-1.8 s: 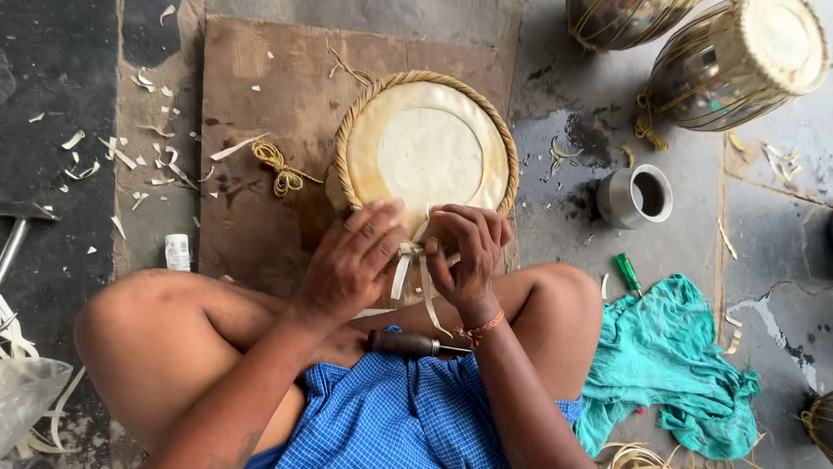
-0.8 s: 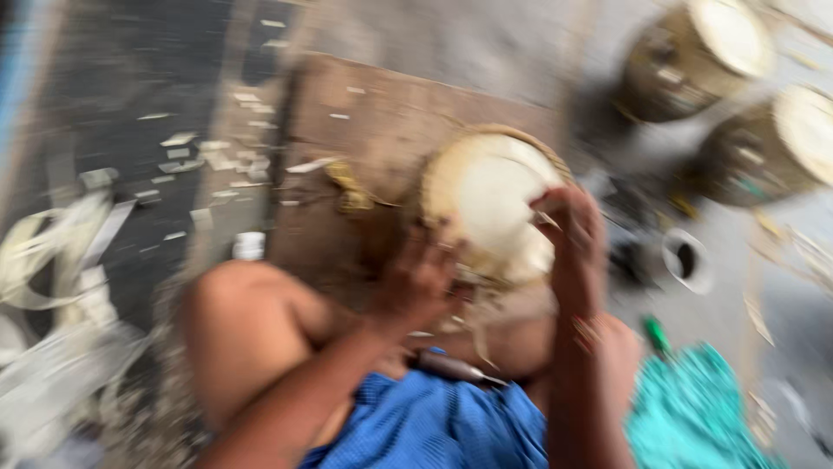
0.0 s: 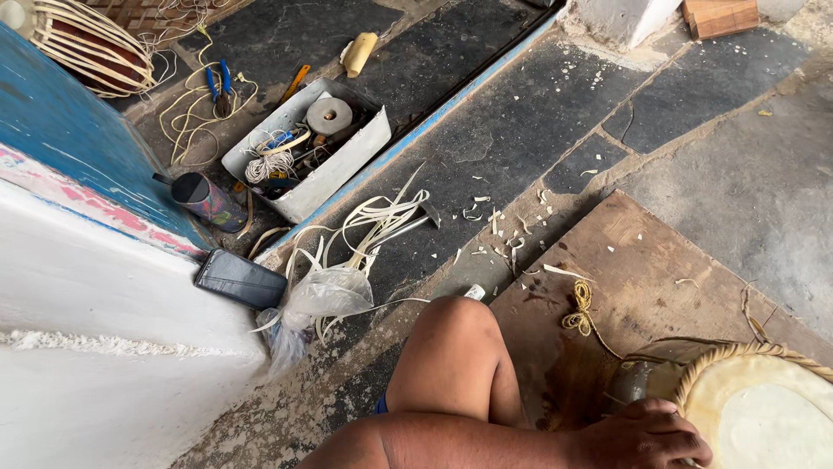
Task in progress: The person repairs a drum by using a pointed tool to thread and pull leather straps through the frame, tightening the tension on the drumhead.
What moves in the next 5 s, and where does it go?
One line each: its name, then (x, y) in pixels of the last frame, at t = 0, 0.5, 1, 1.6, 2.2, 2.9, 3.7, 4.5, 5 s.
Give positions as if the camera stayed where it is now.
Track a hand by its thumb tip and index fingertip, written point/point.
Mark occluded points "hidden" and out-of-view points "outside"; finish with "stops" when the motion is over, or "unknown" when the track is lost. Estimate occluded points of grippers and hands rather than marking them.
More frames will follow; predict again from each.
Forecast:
wooden-handled awl: outside outside outside outside outside outside (807, 454) outside outside
drum with braided rim: (755, 417) (755, 417) (755, 417) (755, 417) (739, 425) (741, 430) (732, 432) (734, 445) (734, 445)
left hand: outside outside outside/(712, 463) outside/(676, 456) outside/(720, 466) outside outside outside outside
right hand: (670, 359)/(672, 349) outside outside outside outside outside outside/(820, 422) outside outside

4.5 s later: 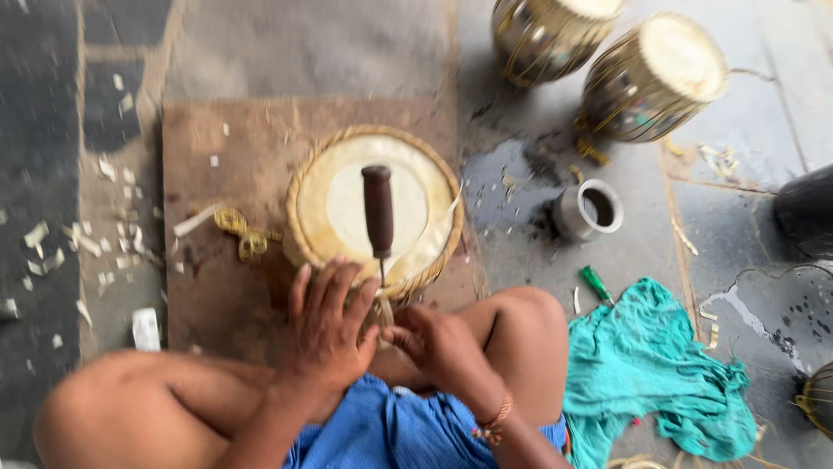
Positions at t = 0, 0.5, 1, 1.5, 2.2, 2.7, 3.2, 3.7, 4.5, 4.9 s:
wooden-handled awl: (379, 219) (379, 219) (379, 219) (379, 219) (379, 219) (368, 229) (371, 218) (367, 217) (383, 228) (367, 203)
left hand: (376, 331)/(372, 286) (376, 319)/(365, 294) (382, 327)/(362, 293) (375, 331)/(381, 331) (387, 333)/(388, 334) (378, 331)/(382, 330) (365, 324)/(368, 322) (365, 316)/(366, 315) (362, 318)/(348, 307) (380, 313)/(393, 290)
right hand: (391, 331)/(401, 321) (410, 339)/(414, 337) (399, 357)/(401, 353) (383, 348)/(376, 348) (399, 337)/(402, 327) (339, 195)/(341, 185) (351, 182)/(352, 171) (348, 178)/(350, 168) (369, 179)/(364, 172) (362, 196)/(386, 144)

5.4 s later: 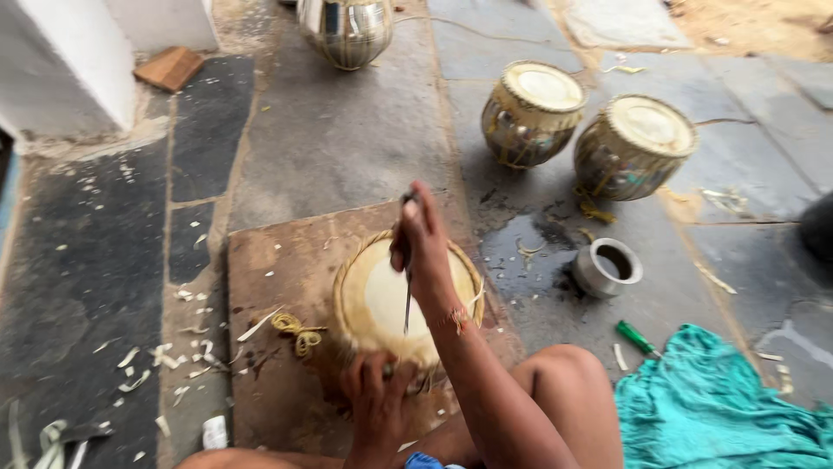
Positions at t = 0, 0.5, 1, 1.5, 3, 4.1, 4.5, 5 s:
wooden-handled awl: (409, 254) outside (429, 443) (429, 443) (429, 443) (500, 422) (432, 276) (411, 274)
pale leather strap: (416, 381) (420, 377) (414, 381) (417, 383) (438, 329) stops
left hand: (401, 384)/(414, 364) (410, 377)/(392, 348) (406, 377)/(390, 342) (411, 385)/(396, 348) (422, 377)/(406, 357) (436, 349)/(425, 343) (430, 382)/(420, 365) (432, 381)/(433, 375)
right hand: (409, 200)/(415, 175) outside (405, 363)/(413, 353) (412, 367)/(418, 358) (522, 276)/(509, 283) outside/(474, 411) (542, 306)/(534, 261) (534, 270)/(498, 279)

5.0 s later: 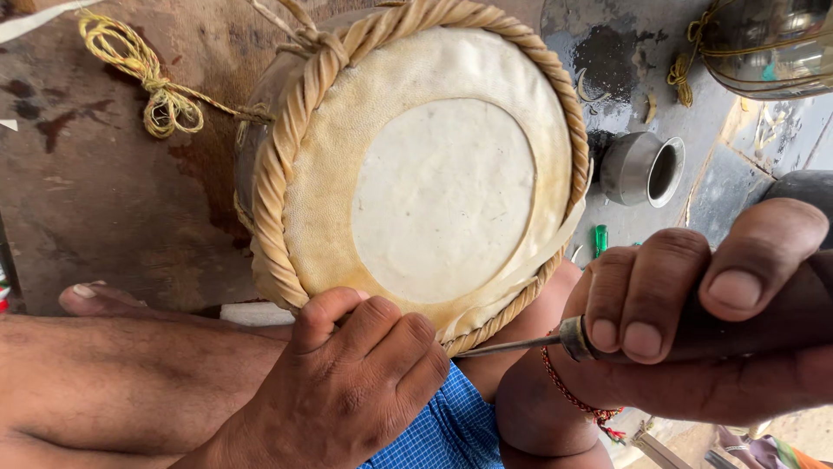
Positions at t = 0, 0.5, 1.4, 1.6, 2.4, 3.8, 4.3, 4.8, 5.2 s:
wooden-handled awl: (690, 319) (699, 286) (626, 354) hidden (600, 419) (588, 443) (535, 462) (521, 443) (505, 440)
drum with braided rim: (419, 182) (442, 191) (424, 192) (424, 203) (422, 181) (425, 162) (419, 169) (423, 168) (427, 175)
left hand: (423, 366)/(425, 350) (433, 375)/(433, 357) (426, 318)/(432, 297) (434, 322)/(428, 290) (446, 358)/(425, 332) (467, 344)/(437, 321) (456, 344)/(446, 316) (442, 344)/(439, 317) (435, 333)/(431, 314)
right hand: outside/(725, 310) outside/(792, 225) (599, 184)/(534, 221) outside/(709, 327) (687, 457)/(583, 372) outside/(567, 406) outside/(529, 409) (501, 462)/(508, 390) (480, 461)/(497, 385)

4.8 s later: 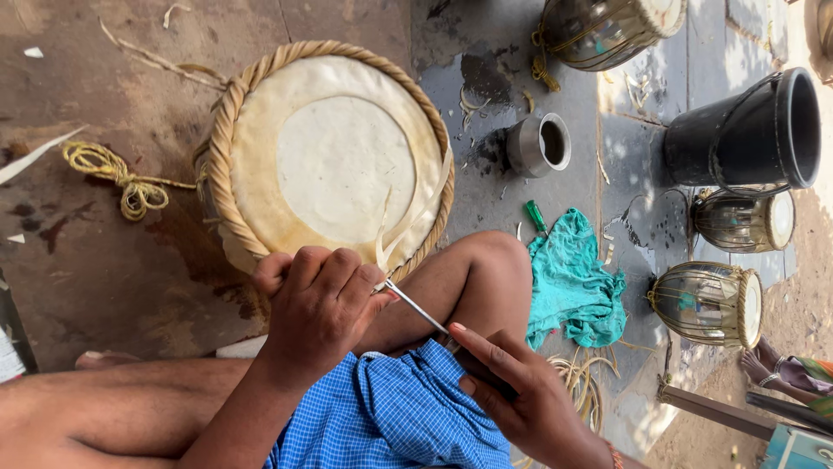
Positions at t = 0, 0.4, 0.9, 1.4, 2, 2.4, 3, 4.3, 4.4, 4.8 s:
wooden-handled awl: (466, 354) (451, 353) (455, 355) (470, 309) (432, 352) (420, 354) (412, 340) (411, 382) stops
drum with braided rim: (328, 167) (335, 172) (343, 179) (336, 169) (329, 157) (334, 162) (335, 158) (354, 200) stops
pale leather strap: (387, 248) (387, 248) (387, 248) (387, 248) (387, 248) (387, 248) (387, 248) (383, 230) (383, 234) (409, 302)
left hand: (393, 300)/(381, 277) (387, 296)/(375, 278) (389, 297)/(372, 280) (398, 293)/(375, 276) (384, 292)/(372, 274) (383, 284)/(368, 269) (374, 280)/(364, 261) (367, 227)/(350, 223) (362, 222)/(346, 223) (371, 259)/(377, 255)
right hand: (465, 383)/(456, 326) (447, 386)/(445, 323) (460, 384)/(443, 326) (484, 337)/(438, 282) (427, 390)/(435, 332) (415, 384)/(405, 323) (414, 370)/(397, 312) (368, 258)/(377, 247) (372, 242)/(386, 239) (402, 239)/(384, 263)

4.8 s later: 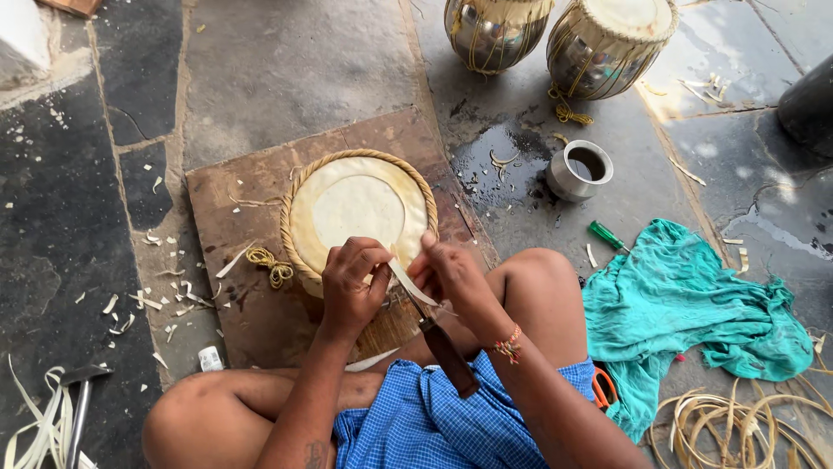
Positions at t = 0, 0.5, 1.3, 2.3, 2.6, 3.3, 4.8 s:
wooden-handled awl: (442, 349) (442, 349) (427, 331) (429, 335) (426, 334) (437, 323) (396, 360)
pale leather strap: (406, 280) (402, 283) (378, 255) (363, 253) (364, 252) (378, 255) (360, 285)
left hand: (389, 262)/(386, 256) (386, 277)/(369, 266) (364, 266)/(353, 276) (367, 263)/(358, 268) (369, 265)/(357, 263) (386, 273)/(374, 271) (351, 272)/(351, 253)
right hand: (421, 250)/(414, 271) (418, 310)/(409, 298) (430, 339)/(439, 282) (427, 348)/(422, 314) (426, 350)/(421, 315) (439, 356)/(429, 310) (384, 283)/(365, 271)

